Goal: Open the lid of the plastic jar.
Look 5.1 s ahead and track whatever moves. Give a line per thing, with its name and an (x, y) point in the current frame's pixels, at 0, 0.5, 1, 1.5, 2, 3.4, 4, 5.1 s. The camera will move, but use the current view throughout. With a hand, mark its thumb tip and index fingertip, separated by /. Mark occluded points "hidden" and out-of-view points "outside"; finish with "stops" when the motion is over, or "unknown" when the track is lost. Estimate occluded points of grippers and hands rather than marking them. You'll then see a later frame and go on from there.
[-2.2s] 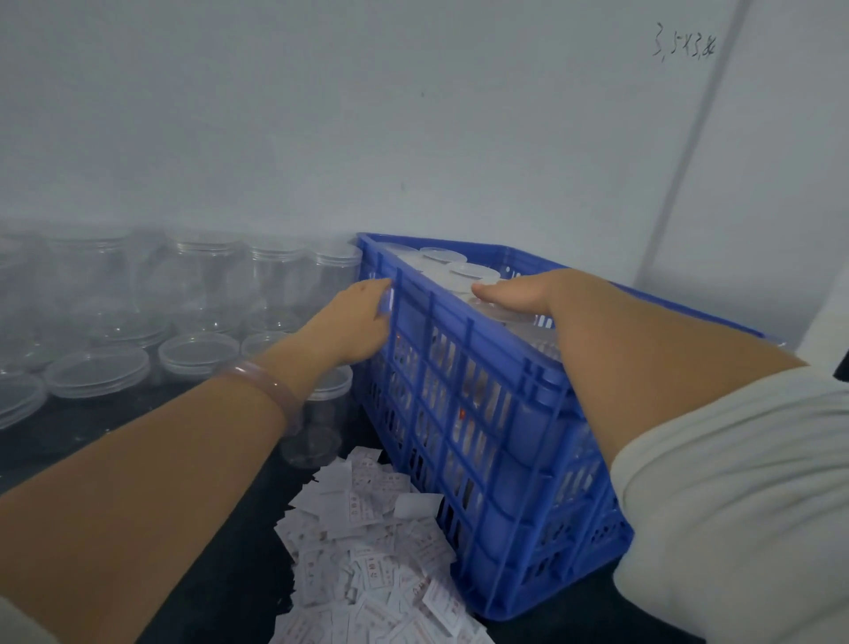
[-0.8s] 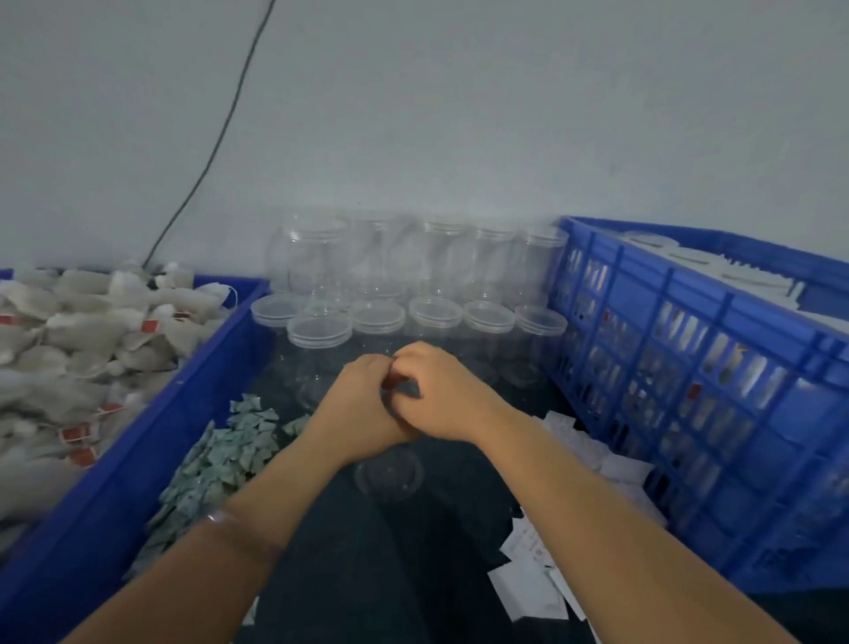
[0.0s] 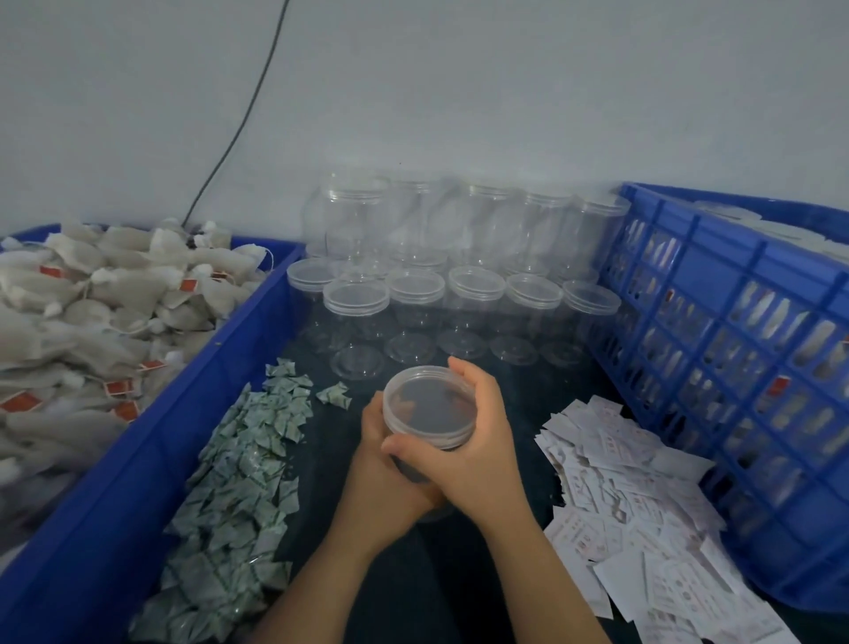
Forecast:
clear plastic jar: (427, 458) (433, 459) (434, 459) (439, 468) (444, 469) (434, 456) (431, 455) (437, 451)
clear round jar lid: (430, 402) (436, 408) (437, 405) (443, 415) (447, 412) (440, 401) (435, 399) (519, 393)
left hand: (460, 480)/(414, 393) (461, 469)/(426, 399) (477, 464)/(420, 387) (463, 495)/(423, 394) (463, 503)/(435, 409) (466, 490)/(428, 398) (466, 488)/(423, 400) (469, 499)/(424, 390)
right hand: (383, 451)/(440, 358) (390, 449)/(431, 373) (381, 447)/(464, 349) (394, 462)/(425, 403) (412, 465)/(478, 357) (463, 408)/(500, 359) (459, 423)/(498, 358) (498, 397)/(544, 364)

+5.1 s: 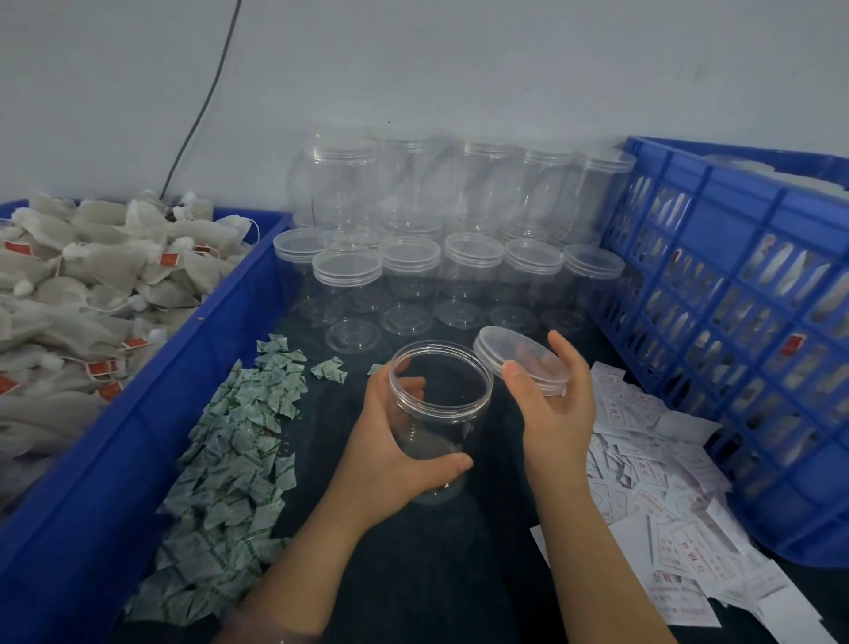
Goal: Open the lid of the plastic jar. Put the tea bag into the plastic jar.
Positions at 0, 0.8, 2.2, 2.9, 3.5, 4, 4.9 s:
clear plastic jar: (436, 422) (413, 410) (391, 433) (311, 433) (314, 436) (310, 437) (319, 442)
clear round jar lid: (521, 360) (480, 410) (476, 417) stops
white tea bag: hidden hidden hidden (138, 298) (317, 438) (309, 455) (312, 464)
left hand: (471, 470)/(421, 360) (449, 448)/(398, 358) (85, 413)/(92, 404) (154, 292)/(167, 239) (325, 374)/(312, 368) (113, 422)/(116, 418) (318, 379)/(337, 367)
right hand: (499, 365)/(547, 329) (461, 407)/(476, 372) (364, 500)/(397, 373) (265, 492)/(320, 373) (265, 493)/(325, 369) (266, 503)/(327, 383) (271, 496)/(323, 381)

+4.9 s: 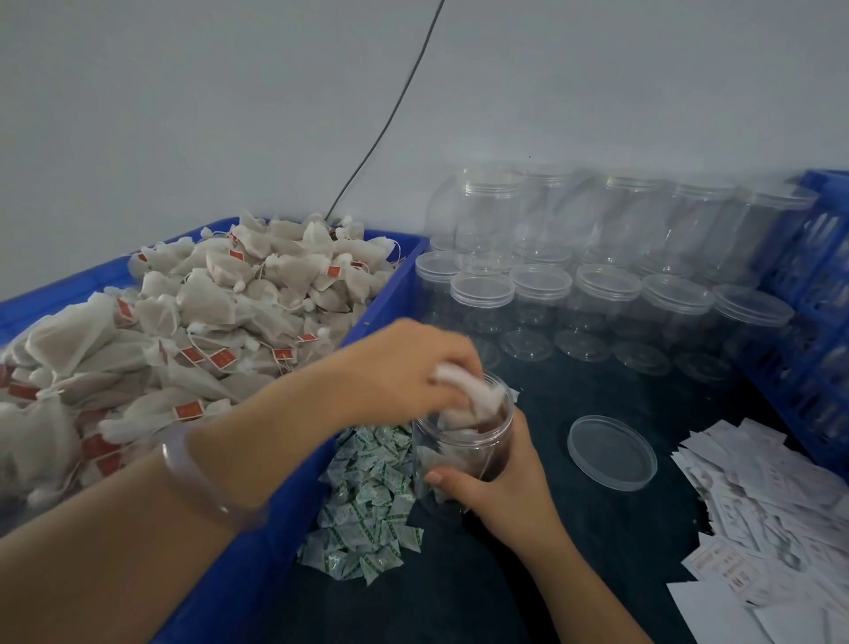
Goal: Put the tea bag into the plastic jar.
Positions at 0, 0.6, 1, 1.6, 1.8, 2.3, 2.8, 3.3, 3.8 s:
white tea bag: (468, 397) (474, 459) (476, 459) (475, 458) (476, 458) (480, 465) stops
white tea bag: hidden hidden hidden (317, 309) (407, 308) (451, 443) stops
left hand: (470, 389)/(487, 381) (327, 360)/(323, 321) (326, 358)/(327, 359) (306, 247)/(309, 238) (388, 227)/(379, 215) (442, 339)/(467, 342) (323, 362)/(317, 328) (265, 352)/(268, 312) (284, 343)/(275, 333)
right hand: (420, 485)/(465, 391) (420, 502)/(478, 389) stops

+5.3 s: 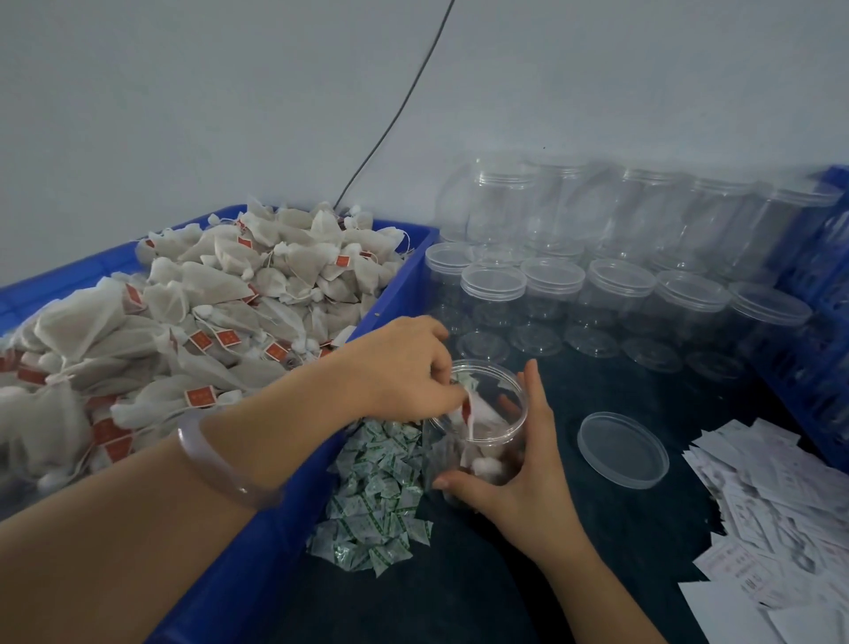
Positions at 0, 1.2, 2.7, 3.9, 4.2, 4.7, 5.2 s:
clear plastic jar: (475, 436) (474, 437) (476, 439) (480, 434) (528, 422) (541, 427) (539, 425)
white tea bag: (488, 466) (490, 468) (490, 467) (494, 469) (540, 450) (554, 461) (554, 458)
white tea bag: (479, 413) (482, 405) (484, 409) (485, 405) (539, 393) (551, 397) (551, 396)
white tea bag: hidden hidden (467, 344) (445, 421) (503, 406) (513, 411) (512, 409)
left hand: (466, 387)/(445, 404) (265, 325)/(219, 302) (517, 364)/(515, 305) (468, 376)/(475, 363) (462, 344)/(469, 337) (415, 380)/(420, 372) (396, 364)/(401, 359)
right hand: (428, 491)/(524, 357) (437, 496)/(528, 363) (434, 488)/(527, 363) (433, 490)/(528, 364) (481, 458)/(550, 369) (495, 469)/(561, 387) (493, 467)/(556, 385)

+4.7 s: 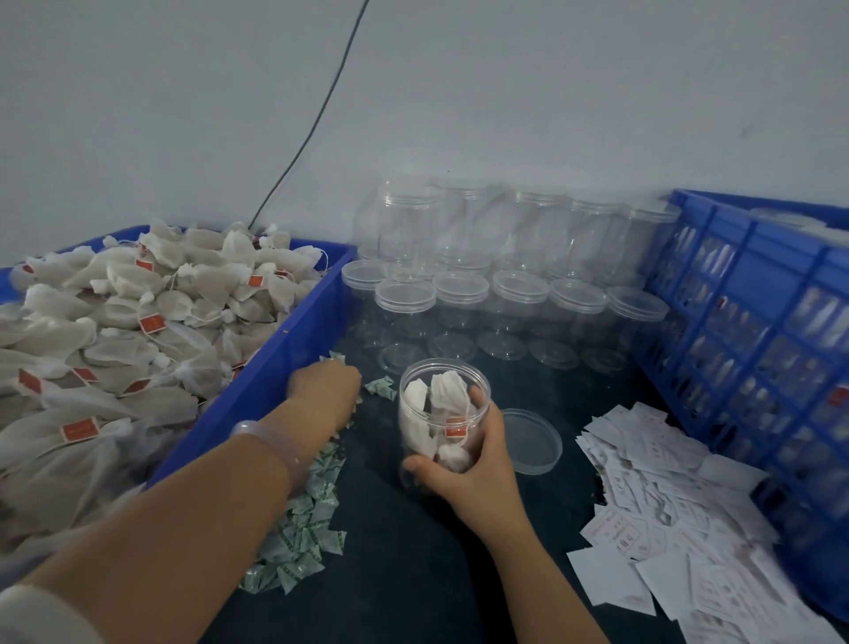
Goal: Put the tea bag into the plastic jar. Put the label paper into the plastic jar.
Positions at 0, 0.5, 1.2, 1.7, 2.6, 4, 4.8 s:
clear plastic jar: (442, 425) (440, 423) (442, 423) (452, 421) (461, 431) stops
white tea bag: (454, 455) (455, 453) (455, 452) (456, 452) (476, 468) stops
white tea bag: (450, 397) (450, 396) (452, 394) (458, 397) (468, 401) stops
white tea bag: (417, 413) (416, 411) (417, 410) (424, 413) (436, 419) stops
small green desiccant packet: hidden hidden (400, 308) (421, 355) (461, 444) stops
white label paper with red print: hidden hidden hidden hidden hidden (570, 457) (560, 476)
left hand: (333, 394)/(339, 386) (312, 380)/(319, 375) (397, 312)/(392, 314) (463, 373)/(466, 377) (395, 382)/(456, 401) (399, 386)/(453, 408) (400, 387)/(453, 405)
right hand: (401, 470)/(458, 387) (400, 468)/(454, 385) (402, 466)/(454, 387) (407, 463)/(454, 385) (536, 444)/(550, 427) (575, 469)/(574, 433) (574, 469)/(565, 439)

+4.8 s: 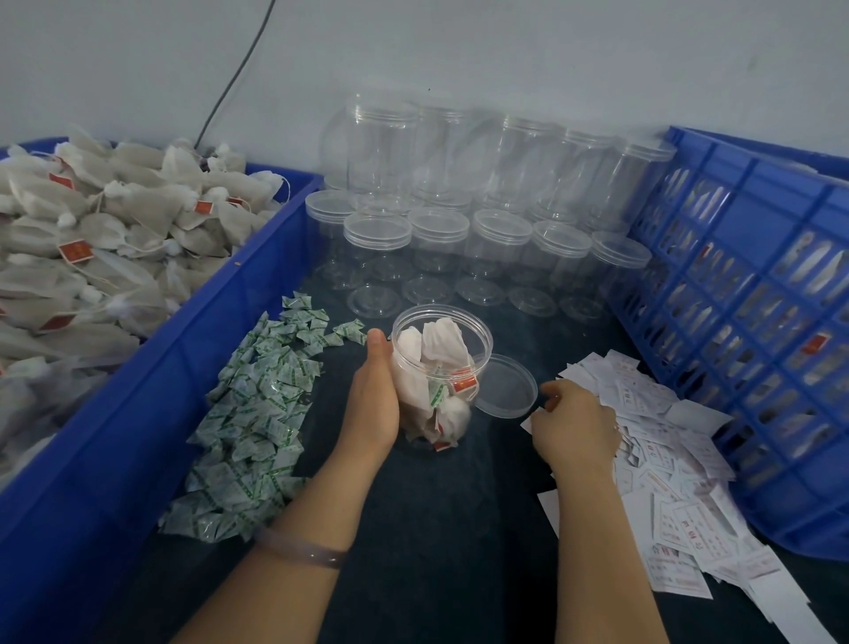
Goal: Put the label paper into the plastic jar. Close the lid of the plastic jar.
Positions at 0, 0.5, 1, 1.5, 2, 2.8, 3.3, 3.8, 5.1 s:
clear plastic jar: (439, 377) (445, 380) (457, 386) (454, 385) (453, 385) (447, 381) (442, 392) stops
clear round jar lid: (503, 386) (503, 386) (503, 386) hidden hidden (503, 366) (446, 335) (442, 339) (445, 344)
white tea bag: (452, 416) (457, 419) (468, 425) (465, 427) (465, 427) (458, 421) hidden hidden hidden
white tea bag: (446, 345) (452, 348) (464, 352) (462, 351) (459, 350) (451, 340) stops
white tea bag: (411, 365) (416, 369) (430, 375) (428, 375) (428, 372) (418, 368) (418, 372) (423, 357) (422, 356)
small green desiccant packet: (438, 392) (443, 396) (455, 403) (453, 403) (454, 405) (445, 405) hidden hidden hidden
white label paper with red print: (533, 421) (539, 357) (502, 328) (467, 351) (461, 366) (455, 371) (448, 377) (452, 381) (448, 394)
left hand: (371, 329)/(428, 349) (378, 328)/(438, 342) (387, 332)/(449, 352) (387, 332)/(451, 354) (386, 330)/(456, 351) (375, 333)/(435, 349) (376, 333)/(439, 350) (405, 338)/(432, 330) (411, 347)/(434, 330)
right hand: (548, 414)/(540, 385) (556, 347)/(561, 316) (520, 320)/(534, 310) (487, 334)/(494, 333) (489, 344)/(454, 361) (488, 378)/(541, 331) (460, 360)/(467, 328) (438, 372)/(463, 339) (439, 367)/(486, 307)

